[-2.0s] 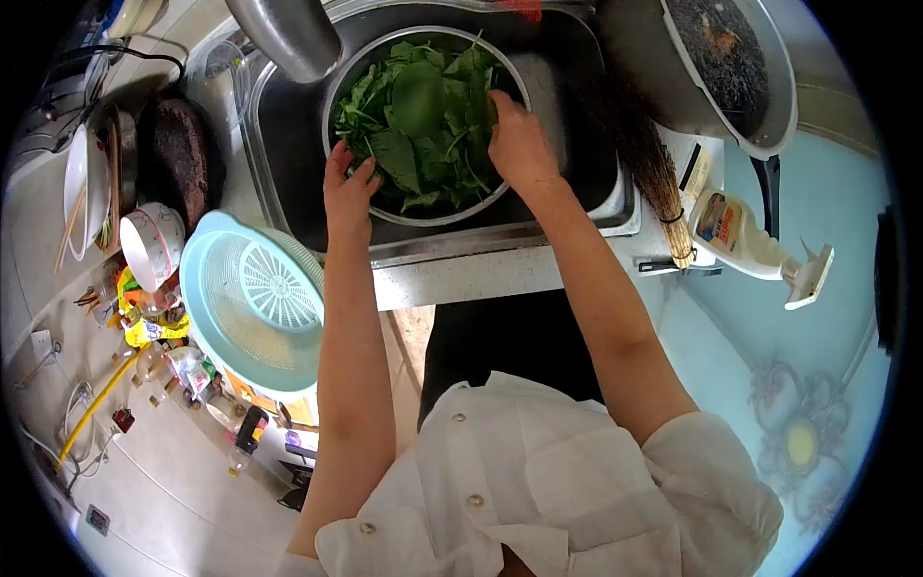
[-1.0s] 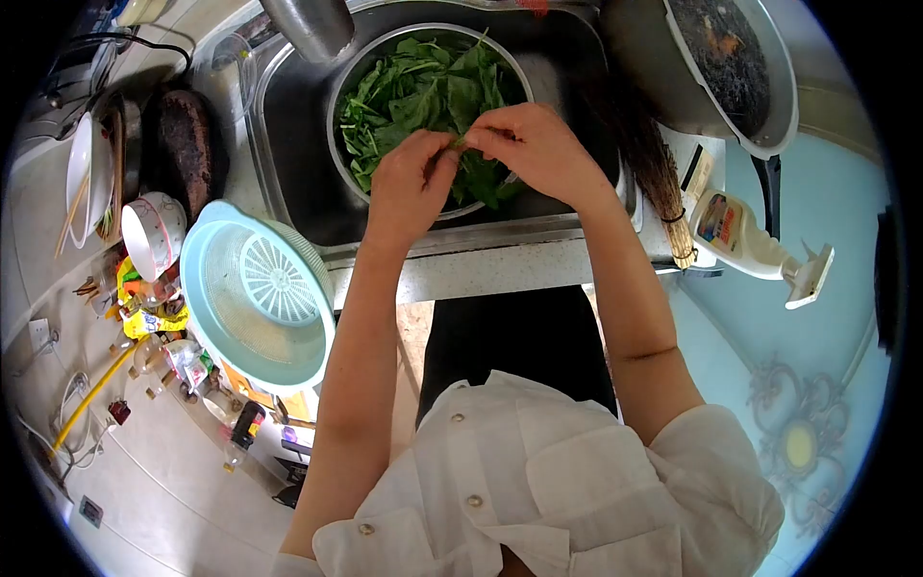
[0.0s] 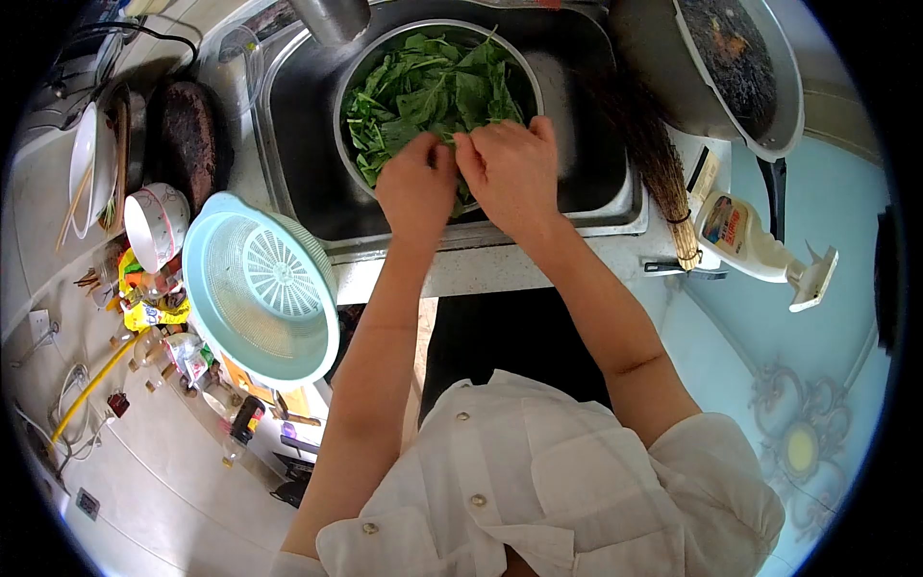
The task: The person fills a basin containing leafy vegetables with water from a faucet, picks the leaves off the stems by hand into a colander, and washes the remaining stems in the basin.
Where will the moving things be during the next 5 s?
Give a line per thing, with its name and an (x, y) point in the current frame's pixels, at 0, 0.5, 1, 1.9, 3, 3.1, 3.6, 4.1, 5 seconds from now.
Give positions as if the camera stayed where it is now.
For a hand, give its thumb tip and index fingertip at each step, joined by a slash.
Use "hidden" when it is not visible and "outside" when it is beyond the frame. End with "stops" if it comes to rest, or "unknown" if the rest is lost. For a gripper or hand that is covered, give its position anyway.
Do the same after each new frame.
left hand: (446, 147)/(436, 143) (400, 148)/(389, 135) (413, 140)/(405, 122) (411, 120)/(409, 112) (438, 154)/(438, 161) (397, 141)/(413, 152) (436, 202)/(400, 154) (405, 141)/(397, 119) (442, 131)/(420, 105)
right hand: (464, 139)/(485, 158) (480, 79)/(481, 62) (439, 71)/(446, 69) (501, 140)/(505, 135) (456, 148)/(454, 150) (457, 139)/(450, 130) (500, 181)/(504, 161) (471, 121)/(474, 99) (492, 178)/(489, 179)

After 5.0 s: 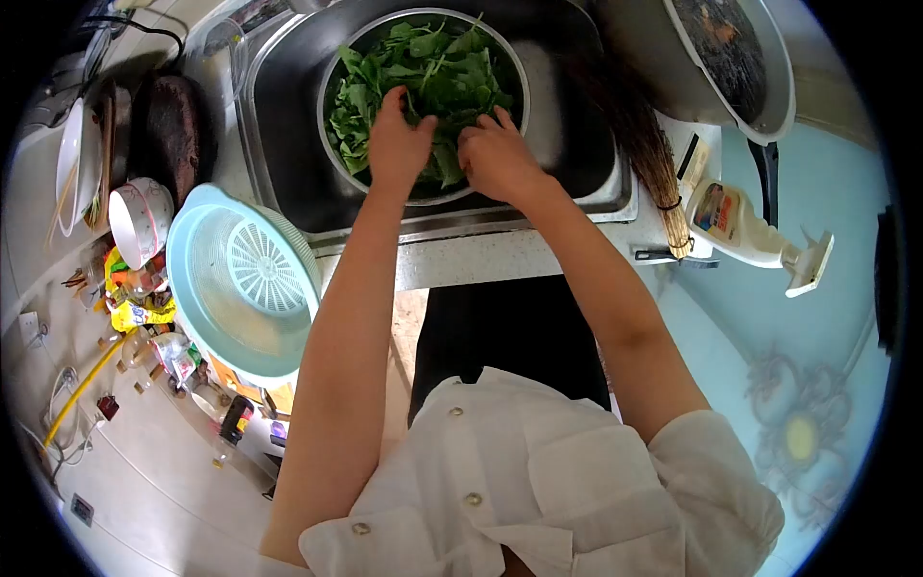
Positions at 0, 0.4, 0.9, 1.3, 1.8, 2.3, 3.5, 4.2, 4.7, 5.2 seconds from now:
pile of leafy greens: (424, 95) (422, 98) (419, 104) (409, 93) (416, 97) (420, 98) (415, 98) (415, 103) (404, 98) (376, 104)
left hand: (426, 118)/(404, 93) (391, 122)/(388, 112) (360, 127)/(362, 116) (455, 138)/(425, 108) (402, 134)/(412, 131) (412, 145)/(415, 142) (447, 160)/(432, 177) (392, 151)/(374, 160) (411, 147)/(396, 133) (423, 140)/(434, 151)
right hand: (477, 165)/(474, 167) (483, 126)/(470, 126) (504, 90)/(501, 82) (465, 114)/(446, 98) (466, 109)/(456, 121) (464, 125)/(452, 130) (453, 145)/(455, 137) (473, 105)/(479, 89) (450, 117)/(456, 93) (431, 114)/(444, 108)

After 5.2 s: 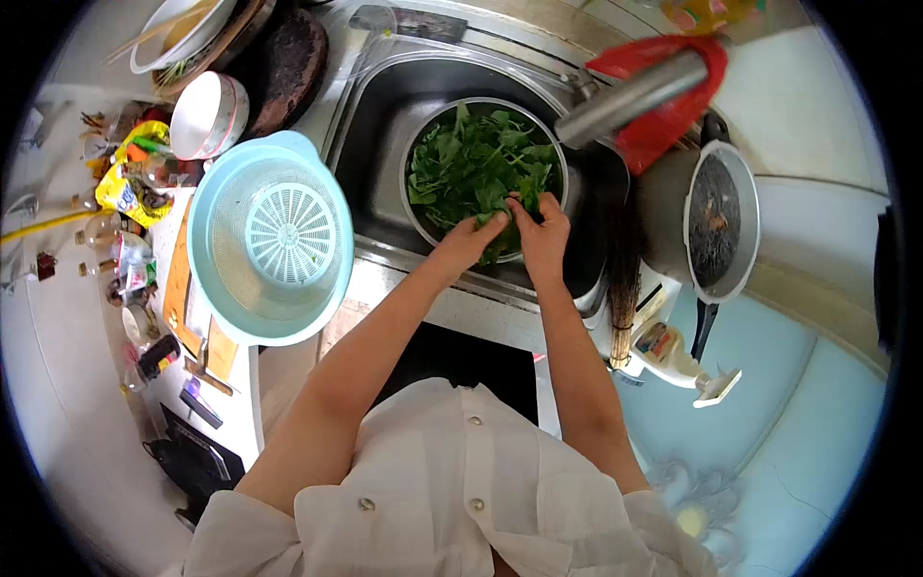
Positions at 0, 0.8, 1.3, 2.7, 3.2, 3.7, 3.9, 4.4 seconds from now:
left hand: (501, 215)/(492, 223) (462, 149)/(446, 149) (477, 155)/(469, 157) (490, 193)/(475, 185) (491, 177)/(478, 172) (452, 160)/(436, 166) (489, 186)/(480, 181) (510, 235)/(504, 222)
right hand: (514, 200)/(522, 201) (486, 208)/(510, 190) (509, 165)/(514, 157) (546, 165)/(541, 167) (518, 179)/(516, 170) (524, 192)/(532, 190) (519, 201)/(517, 188) (527, 185)/(530, 200)

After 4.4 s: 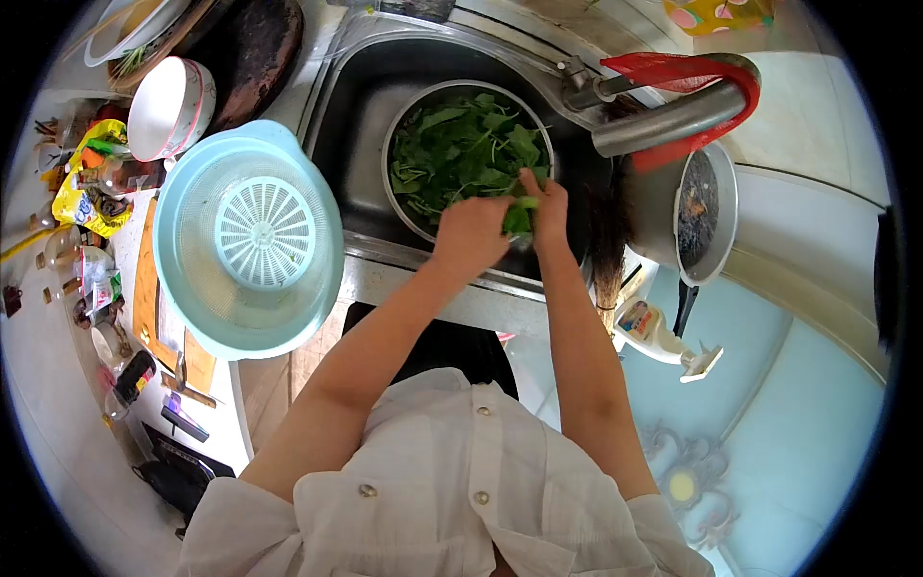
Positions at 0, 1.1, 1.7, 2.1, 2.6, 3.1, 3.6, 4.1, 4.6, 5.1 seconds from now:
pile of leafy greens: (464, 153) (464, 154) (462, 153) (464, 148) (471, 152) (471, 140) (471, 140) (469, 158) (485, 161) (481, 162)
left hand: (508, 228)/(501, 213) (477, 193)/(472, 141) (486, 189)/(477, 168) (473, 154)/(475, 149) (496, 167)/(489, 166) (451, 144)/(474, 139) (456, 151)/(486, 150) (467, 178)/(442, 153) (438, 143)/(465, 156) (456, 173)/(446, 132)
right hand: (517, 173)/(518, 187) (496, 159)/(495, 144) (495, 154)/(501, 147) (492, 183)/(490, 161) (550, 60)/(559, 47) (461, 175)/(474, 158) (458, 154)/(468, 152) (481, 181)/(507, 161) (445, 175)/(452, 178) (487, 174)/(517, 149)

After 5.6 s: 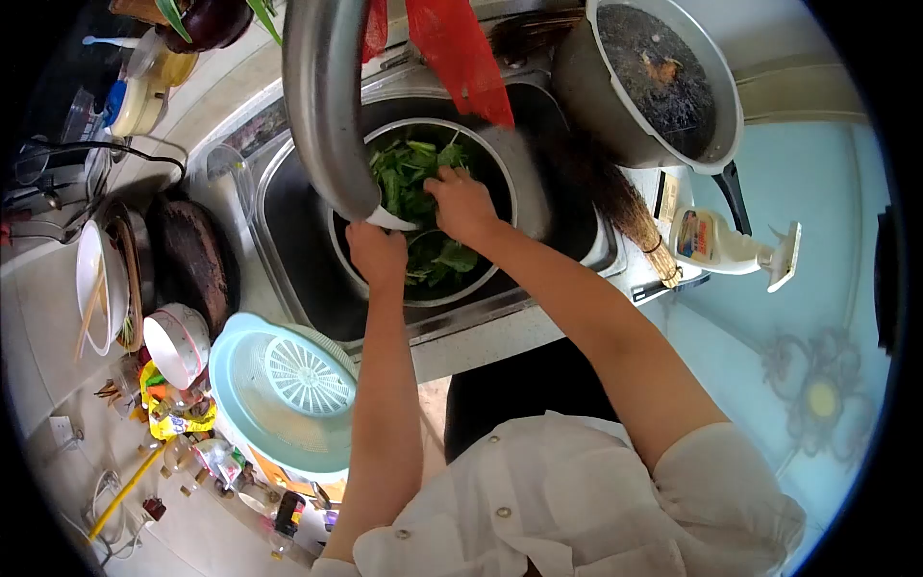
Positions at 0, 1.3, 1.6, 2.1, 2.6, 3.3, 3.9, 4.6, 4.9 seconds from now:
pile of leafy greens: (421, 202) (426, 191) (420, 192) (421, 190) (425, 195) (424, 195) (427, 193) (429, 213) (442, 216)
handful of green leaves: hidden hidden hidden hidden hidden hidden hidden (358, 222) (322, 255)
left hand: (400, 230)/(374, 204) (424, 274)/(416, 229) (420, 259)/(397, 202) (434, 255)/(412, 194) (402, 240)/(390, 216) (412, 234)/(413, 205) (442, 222)/(420, 192) (373, 236)/(356, 221) (323, 251)/(304, 236)
right hand: (443, 216)/(426, 185) (454, 259)/(438, 228) (446, 249)/(415, 197) (450, 221)/(421, 190) (444, 227)/(422, 199) (451, 225)/(442, 189) (470, 222)/(461, 198) (474, 225)/(467, 202) (480, 233)/(473, 209)

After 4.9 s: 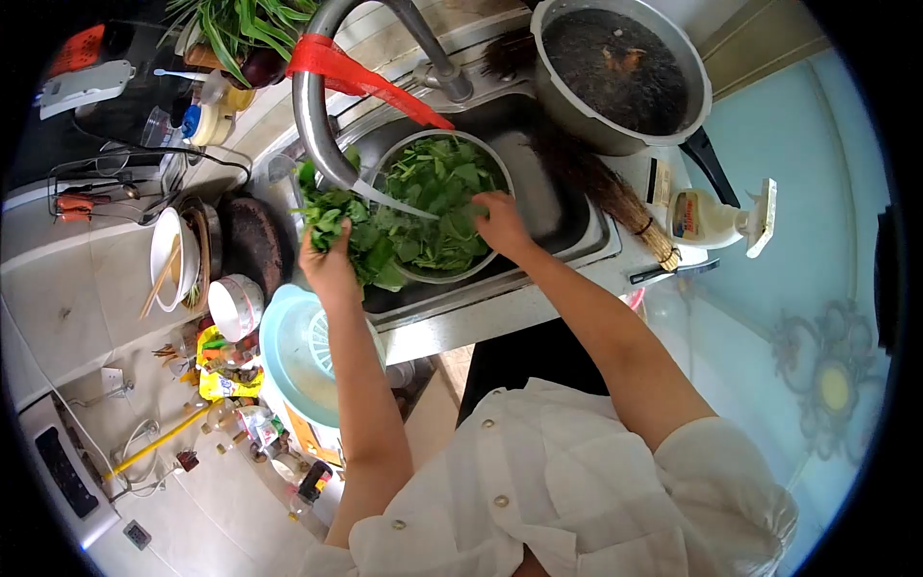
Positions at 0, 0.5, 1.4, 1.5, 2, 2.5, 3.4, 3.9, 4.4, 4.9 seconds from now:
light blue plastic colander: (306, 353) (306, 353) (351, 357) (361, 339) (392, 251) (422, 242) (424, 232) (429, 210) (441, 201) (438, 211)
pile of leafy greens: (438, 202) (431, 204) (436, 209) (436, 209) (436, 209) (436, 209) (365, 192) (403, 197) (386, 215) (413, 201)
handful of green leaves: (343, 225) (388, 215) (341, 224) (340, 226) (413, 253) (429, 239) (483, 217) (511, 183) (522, 174) (516, 184)
left hand: (344, 222)/(332, 212) (399, 220)/(391, 212) (336, 213)/(335, 206) (336, 213)/(334, 204) (390, 237)/(369, 213) (402, 93)/(394, 99) (382, 239)/(368, 214) (454, 232)/(423, 183) (398, 223)/(387, 199) (452, 218)/(442, 199)
right hand: (479, 219)/(475, 200) (482, 226)/(477, 204) (403, 349)/(410, 342) (419, 340)/(422, 335) (460, 268)/(461, 261) (493, 267)/(491, 260) (571, 263)/(570, 245) (599, 231)/(608, 202) (629, 226)/(631, 205) (618, 232)/(620, 202)

